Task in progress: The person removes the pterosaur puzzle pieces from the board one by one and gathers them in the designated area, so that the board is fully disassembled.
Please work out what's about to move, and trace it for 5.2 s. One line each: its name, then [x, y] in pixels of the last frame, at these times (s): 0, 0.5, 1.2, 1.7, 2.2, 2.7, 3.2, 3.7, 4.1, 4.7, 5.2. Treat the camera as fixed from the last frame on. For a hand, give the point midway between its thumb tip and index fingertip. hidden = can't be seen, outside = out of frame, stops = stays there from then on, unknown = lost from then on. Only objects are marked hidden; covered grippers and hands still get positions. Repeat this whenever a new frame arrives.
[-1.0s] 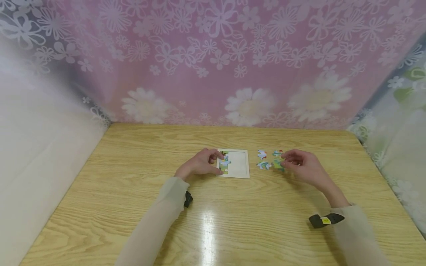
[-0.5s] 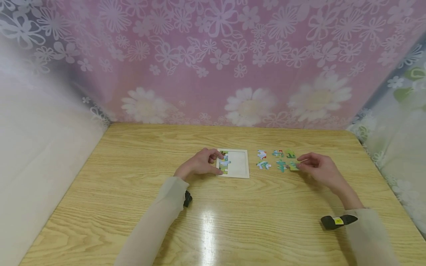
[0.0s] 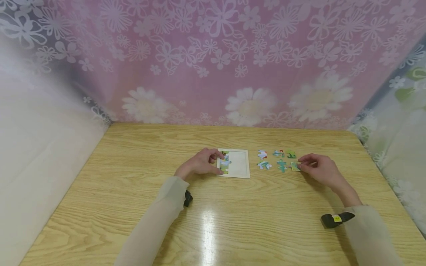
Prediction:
puzzle piece with brown trunk and pale blue tip: [225, 155] [225, 155] [225, 155] [225, 155] [225, 155] [224, 153] [224, 153] [225, 153] [225, 154] [231, 154] [248, 164]
left hand: [228, 166] [225, 157] stops
right hand: [302, 163] [294, 160] [252, 153] [237, 151] [233, 155] [232, 156] [232, 154] [232, 152] [231, 152] [239, 151] [257, 160]

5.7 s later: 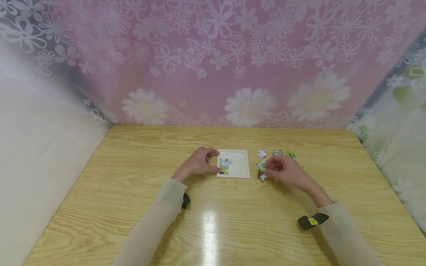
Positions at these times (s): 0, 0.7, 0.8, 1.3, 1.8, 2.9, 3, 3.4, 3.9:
right hand: [269, 170] [271, 173] [272, 172] [260, 167] [243, 161] [231, 162] stops

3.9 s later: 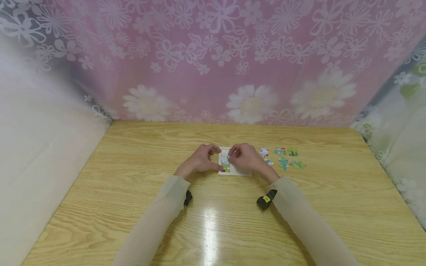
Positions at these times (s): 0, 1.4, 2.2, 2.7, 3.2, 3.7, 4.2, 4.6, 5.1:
pale blue and white puzzle piece: [226, 159] [227, 159] [249, 161] [266, 167] [279, 176] [286, 177] stops
right hand: [233, 158] [234, 157] [257, 158] [274, 165] [287, 173] [293, 175] [293, 173] [284, 167] [261, 164]

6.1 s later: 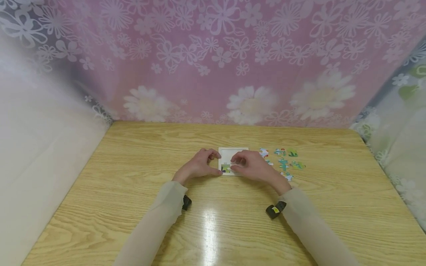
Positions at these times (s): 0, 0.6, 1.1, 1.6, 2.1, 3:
green puzzle piece with dark corner: [226, 168] [226, 168] [226, 168] [228, 168] [241, 166] [279, 166]
right hand: [236, 166] [234, 167] [234, 167] [236, 166] [249, 164] [287, 164]

